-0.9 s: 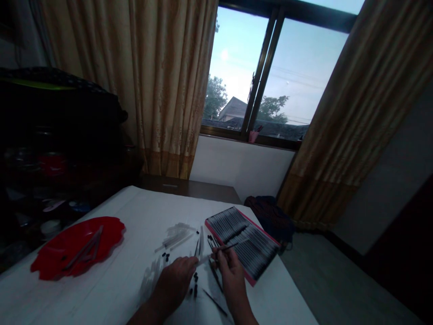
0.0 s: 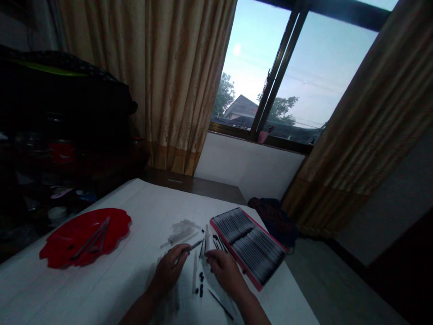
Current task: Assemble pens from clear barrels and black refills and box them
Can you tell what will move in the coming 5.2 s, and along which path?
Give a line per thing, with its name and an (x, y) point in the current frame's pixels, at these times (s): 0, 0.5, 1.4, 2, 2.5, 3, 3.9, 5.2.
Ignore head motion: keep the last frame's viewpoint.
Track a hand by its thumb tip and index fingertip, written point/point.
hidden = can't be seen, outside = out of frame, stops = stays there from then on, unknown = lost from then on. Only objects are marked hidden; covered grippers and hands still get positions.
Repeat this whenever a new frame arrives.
clear pen barrel: (192, 247) (188, 248) (196, 255) (195, 256) (195, 260) (196, 261) (196, 261) (200, 263)
left hand: (186, 253)/(190, 249) (184, 250)/(187, 246) (186, 258)/(191, 255) (186, 258)/(191, 256) (188, 261)/(192, 259) (188, 261)/(193, 260) (189, 261)/(193, 260) (194, 265)/(197, 263)
right hand: (210, 260)/(203, 256) (205, 269)/(201, 270) (209, 255)/(209, 255) (206, 255)/(205, 256) (205, 254)/(204, 270) (206, 260)/(204, 270) (207, 263)/(206, 268) (207, 267)/(205, 257)

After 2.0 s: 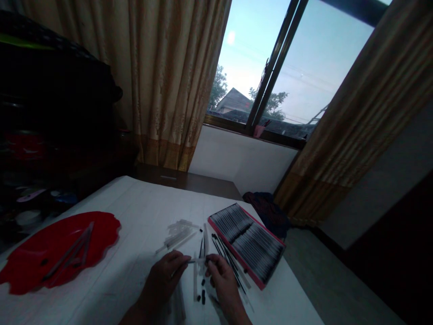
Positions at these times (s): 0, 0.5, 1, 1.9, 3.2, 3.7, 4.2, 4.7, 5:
clear pen barrel: (196, 261) (196, 265) (197, 266) (197, 266) (202, 267) (200, 288) (207, 268) (205, 271) (202, 274)
left hand: (186, 264)/(191, 260) (188, 267)/(192, 264) (188, 267)/(193, 265) (189, 267)/(193, 265) (195, 271)/(198, 268) (195, 291)/(197, 287) (141, 285)/(152, 276) (168, 269)/(174, 264) (181, 272)/(189, 266)
right hand: (208, 260)/(206, 259) (207, 258)/(205, 275) (208, 265)/(206, 275) (209, 267)/(207, 272) (209, 272)/(206, 261) (207, 293)/(200, 291) (215, 277)/(207, 270) (213, 280)/(205, 273) (213, 282)/(204, 274)

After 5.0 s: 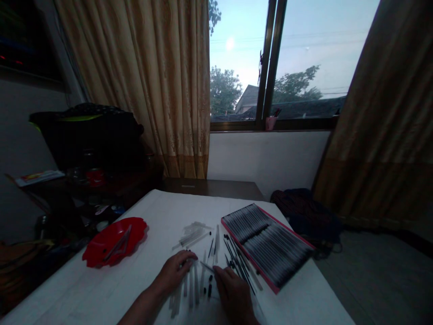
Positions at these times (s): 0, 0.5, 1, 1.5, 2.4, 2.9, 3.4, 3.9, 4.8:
clear pen barrel: (209, 268) (205, 271) (206, 271) (214, 267) (301, 248) hidden hidden hidden hidden
clear pen barrel: (197, 239) (197, 239) (197, 239) (197, 239) (197, 239) (197, 239) (192, 243) (192, 240) (194, 254)
left hand: (189, 264)/(197, 260) (192, 266)/(199, 264) (196, 271)/(202, 272) (204, 268)/(210, 263) (165, 258)/(169, 254) (166, 257)/(170, 253) (167, 258)/(172, 254) (167, 258)/(171, 254) (185, 255)/(188, 249)
right hand: (218, 276)/(212, 269) (215, 277)/(210, 272) (216, 275)/(213, 280) (224, 273)/(218, 271) (280, 247)/(280, 248) (274, 242)/(276, 245) (201, 243)/(198, 243) (200, 239)/(198, 239) (241, 279)/(240, 280)

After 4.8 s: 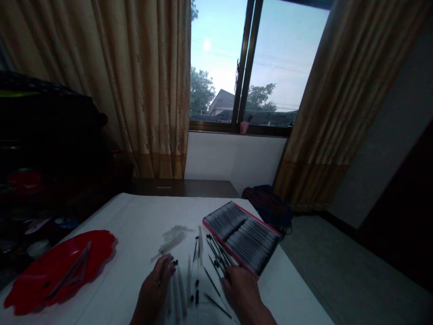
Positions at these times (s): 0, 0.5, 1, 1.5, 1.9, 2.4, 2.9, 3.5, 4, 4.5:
clear pen barrel: (179, 262) (182, 272) (180, 269) (181, 274) (188, 272) (180, 267) (193, 269) (195, 269) stops
black pen refill: (216, 268) (212, 263) (202, 270) (196, 273) (194, 272) hidden hidden hidden hidden hidden
left hand: (169, 265)/(172, 258) (183, 277)/(186, 268) (177, 274)/(181, 266) (177, 278)/(182, 272) (182, 276)/(188, 271) (178, 274)/(182, 265) (190, 275)/(194, 268) (191, 274)/(196, 269) (192, 276)/(197, 272) (193, 277)/(198, 273)
right hand: (227, 277)/(226, 278) (231, 273)/(223, 271) (221, 272)/(217, 277) (215, 270)/(212, 275) (201, 270)/(198, 273) (231, 291)/(223, 285) (209, 264)/(206, 262) (204, 270)/(200, 269) (203, 271)/(199, 275) (204, 271)/(202, 271)

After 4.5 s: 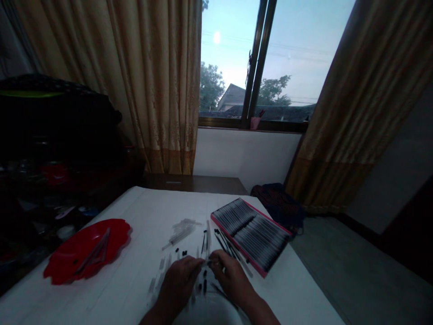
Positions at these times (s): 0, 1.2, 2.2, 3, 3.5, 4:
clear pen barrel: (204, 263) (204, 265) (188, 258) (191, 267) (181, 275) (182, 280)
left hand: (201, 267)/(206, 264) (199, 269)/(204, 265) (173, 259)/(176, 257) (149, 280)/(151, 281) (164, 279)/(166, 274) (171, 284)/(176, 281)
right hand: (212, 263)/(209, 263) (211, 265)/(210, 267) (203, 252)/(199, 249) (201, 273)/(194, 272) (194, 278)/(187, 278) (195, 283)/(189, 285)

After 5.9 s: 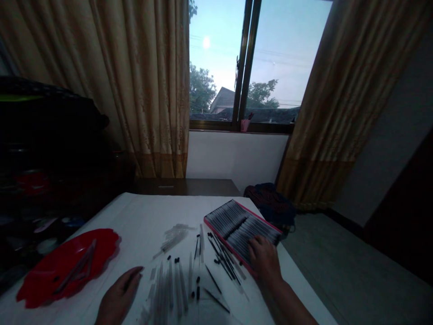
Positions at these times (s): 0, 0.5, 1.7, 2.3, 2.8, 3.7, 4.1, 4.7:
clear pen barrel: hidden hidden (234, 270) (238, 265) (220, 272) (211, 269) (218, 268) (214, 261)
black pen refill: (213, 279) (213, 279) (213, 279) (213, 285) (201, 238) (204, 246) hidden hidden
left hand: (139, 275)/(141, 270) (138, 275)/(142, 270) (138, 273)/(141, 269) (206, 280)/(210, 282) (203, 237)/(205, 240) (208, 249)/(206, 252) (196, 270)/(200, 267) (202, 263)/(206, 260)
right hand: (250, 246)/(246, 245) (215, 271)/(212, 273) (240, 264)/(237, 264) (236, 274)/(231, 275) (228, 279)/(219, 272) (215, 274)/(207, 270) (219, 262)/(215, 262) (224, 269)/(215, 254)

